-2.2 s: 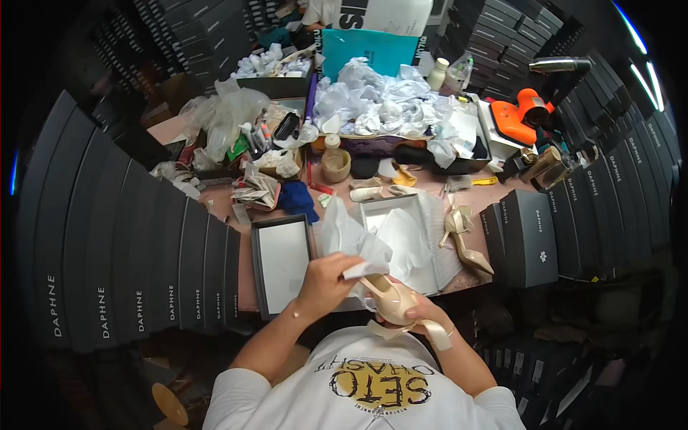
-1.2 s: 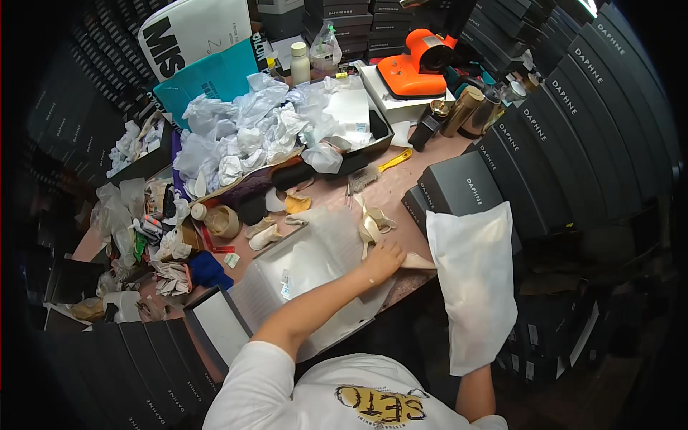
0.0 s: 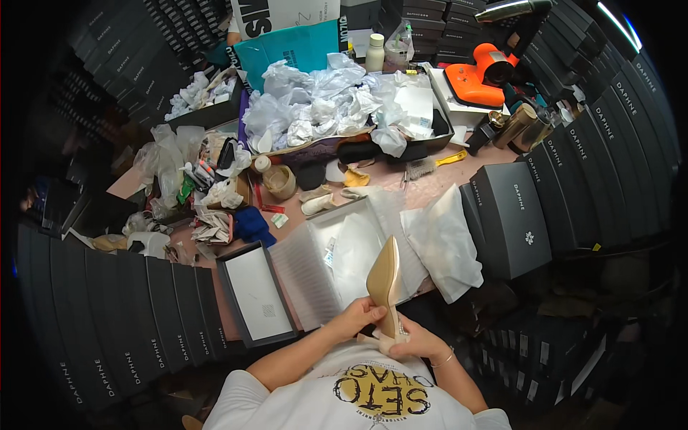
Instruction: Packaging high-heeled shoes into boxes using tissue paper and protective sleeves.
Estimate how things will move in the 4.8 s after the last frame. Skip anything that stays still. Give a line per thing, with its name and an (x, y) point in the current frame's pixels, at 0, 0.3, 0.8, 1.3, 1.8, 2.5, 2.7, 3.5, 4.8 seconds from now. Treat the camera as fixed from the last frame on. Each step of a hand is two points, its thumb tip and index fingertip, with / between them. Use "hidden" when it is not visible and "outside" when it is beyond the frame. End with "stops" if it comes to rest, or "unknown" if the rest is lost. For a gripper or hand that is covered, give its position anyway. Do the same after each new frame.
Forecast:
cream high-heeled shoe: (386, 292) (420, 297) (377, 307) (367, 318) (380, 317) hidden hidden hidden hidden
white protective shoe sleeve: (357, 256) (360, 261) (324, 253) (315, 260) (342, 301) (339, 292) (337, 281) (278, 266) (351, 257)
white ribbed foam sheet: (304, 274) (304, 274) (304, 274) (304, 274) (304, 274) (304, 274) (304, 274) (304, 274) (383, 249)
left hand: (385, 312)/(392, 308) (358, 227)/(355, 220) (334, 281)/(334, 277) (319, 300)/(328, 279) (310, 320)/(318, 296) (351, 371)/(368, 365) (346, 360)/(330, 339) (290, 285)/(301, 273) (364, 285)/(362, 268)
right hand: (389, 348)/(384, 308) (423, 349)/(412, 317) (411, 333)/(379, 302) (407, 329)/(364, 319) (381, 320)/(371, 303) (355, 296)/(354, 282) (345, 305)/(343, 289) (317, 323)/(316, 299) (467, 285)/(477, 266)

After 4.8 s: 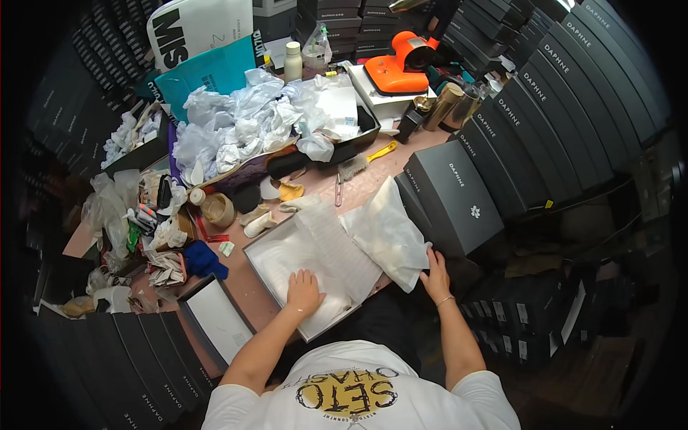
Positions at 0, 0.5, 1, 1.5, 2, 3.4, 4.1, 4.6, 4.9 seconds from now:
white protective shoe sleeve: (387, 233) (386, 230) (300, 307) (294, 272) hidden hidden hidden hidden hidden
white protective shoe sleeve: (301, 269) (273, 283) (273, 283) hidden hidden hidden hidden hidden hidden
gray DAPHNE shoebox lid: (218, 321) (218, 321) (218, 321) (218, 321) (220, 324) (484, 182) stops
white ribbed foam sheet: (333, 253) (341, 249) (343, 241) (343, 241) (294, 268) hidden hidden hidden hidden
gray DAPHNE shoebox lid: hidden hidden hidden hidden hidden hidden hidden (226, 323) (291, 296)
gray shoebox base with white interior: hidden hidden hidden hidden hidden hidden hidden (225, 350) (293, 310)
left hand: (324, 292)/(317, 276) (336, 263)/(344, 259) (286, 320)/(263, 279) (320, 262)/(295, 256) (264, 333)/(252, 330) (394, 331)/(399, 294) (261, 362)/(249, 337) (254, 323)/(268, 316) (255, 327)/(265, 323)
right hand: (425, 270)/(430, 249) (391, 222)/(384, 210) (377, 320)/(355, 296) (335, 301)/(330, 283) (295, 294)/(285, 256) (513, 139)/(512, 116) unknown

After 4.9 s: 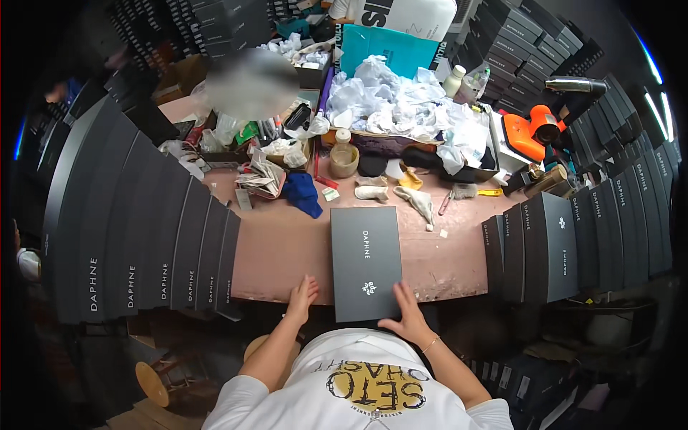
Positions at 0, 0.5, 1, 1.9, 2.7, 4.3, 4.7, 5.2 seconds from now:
gray DAPHNE shoebox lid: (365, 263) (392, 249) (308, 255) (314, 246) stops
gray shoebox base with white interior: (365, 274) (392, 304) (390, 263) (390, 258) (390, 258) (391, 245) (415, 237) (415, 237)
white ribbed foam sheet: hidden hidden (390, 262) (324, 263) (335, 262) (413, 240) (424, 232) (424, 232)
white protective shoe sleeve: hidden hidden hidden (407, 226) (407, 226) (407, 226) (392, 245) (370, 226)
white protective shoe sleeve: hidden hidden hidden (373, 244) (452, 239) (456, 251) stops
left hand: (308, 275)/(314, 278) (346, 272)/(341, 263) (298, 282)/(291, 261) (390, 294)/(389, 272) (365, 290)/(348, 264) (351, 258)/(344, 248) (347, 249)/(362, 253) (342, 232)/(363, 231)
right hand: (382, 320)/(398, 285) (429, 263)/(423, 265) (417, 287)/(423, 278) (337, 302)/(338, 290) (437, 254)/(446, 244) (391, 249)/(401, 230) (396, 233)/(397, 220) (375, 288)/(380, 260)

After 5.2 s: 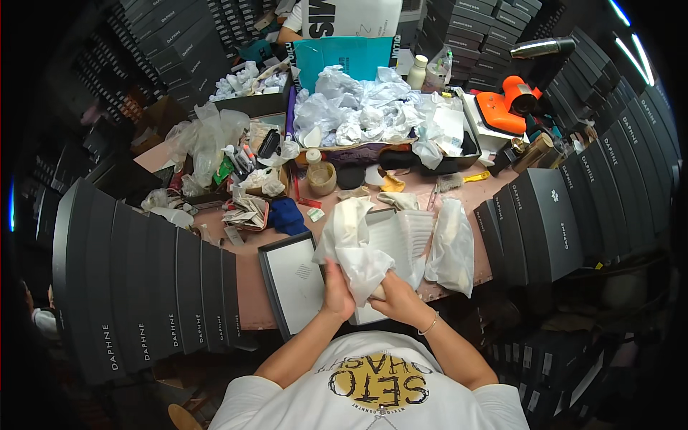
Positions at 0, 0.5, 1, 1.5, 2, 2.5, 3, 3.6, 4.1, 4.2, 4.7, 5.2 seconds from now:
white protective shoe sleeve: (353, 247) (328, 193) (362, 248) stops
cream high-heeled shoe with ribbon: (375, 288) (391, 263) (393, 252) (380, 295) (373, 289) (374, 289) (365, 291) (354, 296) (337, 293) (336, 291) (350, 290) (349, 313)
white toe insert: hidden hidden hidden hidden hidden hidden hidden hidden (357, 278) (372, 246) stops
left hand: (330, 255)/(352, 248) (253, 178)/(268, 168) (374, 257)/(399, 284) (371, 288)/(386, 287) (360, 285)/(377, 284) (350, 275)/(369, 272) (339, 276)/(357, 271) (327, 282)/(351, 278) (316, 284)/(340, 280) (313, 282)/(339, 280) (320, 272)/(346, 268) (321, 272)/(333, 274)
right hand: (373, 302)/(372, 274) (408, 289)/(407, 268) (416, 304)/(417, 287) (385, 282)/(382, 268) (374, 285)/(373, 267) (365, 301)/(376, 270) (362, 304)/(367, 289) (353, 287)/(353, 283) (373, 295)/(369, 288) (388, 265)/(383, 252) (331, 280)/(335, 279) (323, 311)/(321, 300)

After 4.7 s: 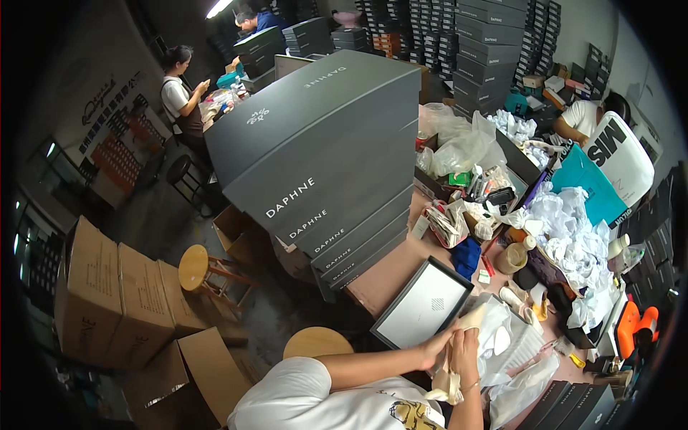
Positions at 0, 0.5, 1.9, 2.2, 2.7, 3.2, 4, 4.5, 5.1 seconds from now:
cream high-heeled shoe with ribbon: (457, 349) (440, 363) (464, 349) (447, 347) (457, 344) (447, 348) (444, 349) (454, 358) (460, 366)
crumpled white tissue wad: hidden hidden hidden hidden hidden hidden (481, 356) (464, 351) (471, 357)
white toe insert: (501, 340) (501, 340) (501, 340) (501, 340) (501, 340) (455, 336) (456, 336) hidden hidden
left hand: (457, 318)/(467, 332) (455, 318)/(457, 327) (457, 329)/(466, 337) (439, 323)/(450, 347) (451, 324)/(461, 338) (449, 337)/(452, 348) (443, 333)/(449, 351) (452, 347)/(456, 359) (461, 350)/(464, 366)
right hand: (459, 331)/(456, 331) (435, 346)/(438, 336) (465, 333)/(467, 333) (453, 365)/(452, 350) (463, 367)/(467, 369) (500, 343)/(507, 332) (474, 364)/(481, 358) (457, 362)/(469, 355) (467, 366)/(478, 362)

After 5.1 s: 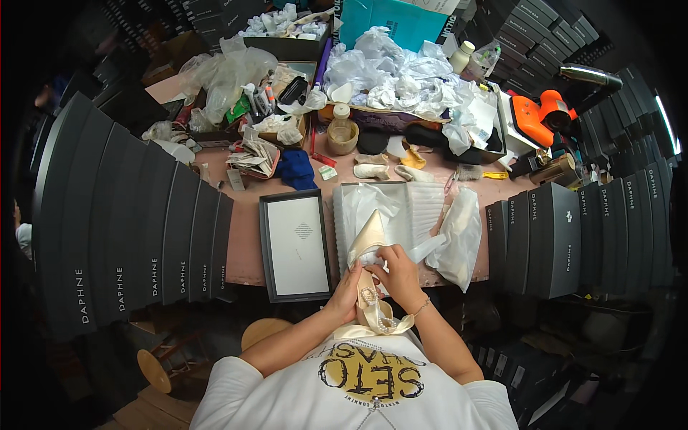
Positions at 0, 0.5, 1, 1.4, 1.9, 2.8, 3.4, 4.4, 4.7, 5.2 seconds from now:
cream high-heeled shoe with ribbon: (369, 271) (379, 256) (356, 215) (380, 254) (372, 248) (380, 258) stops
white protective shoe sleeve: (457, 239) (457, 239) (457, 239) (457, 239) (457, 239) (458, 234) (420, 203) (279, 240) (297, 204) (297, 212)
cream high-heeled shoe with ribbon: hidden hidden hidden hidden hidden hidden hidden (364, 215) (365, 231) (343, 276)
left hand: (354, 259)/(374, 268) (351, 253)/(380, 272) (332, 209)/(364, 226) (313, 210)/(337, 215) (304, 229)/(328, 229) (323, 227)/(329, 224) (402, 253)/(393, 225) (223, 246)/(237, 235) (320, 251)/(311, 229) (316, 249)/(351, 248)
right hand: (374, 267)/(381, 257) (368, 247)/(396, 201) (384, 298)/(396, 238) (424, 262)/(403, 250) (428, 248)/(397, 249) (451, 253)/(473, 239) (412, 258)/(423, 232) (385, 232)/(396, 214) (405, 242)/(408, 222) (348, 267)/(345, 249)

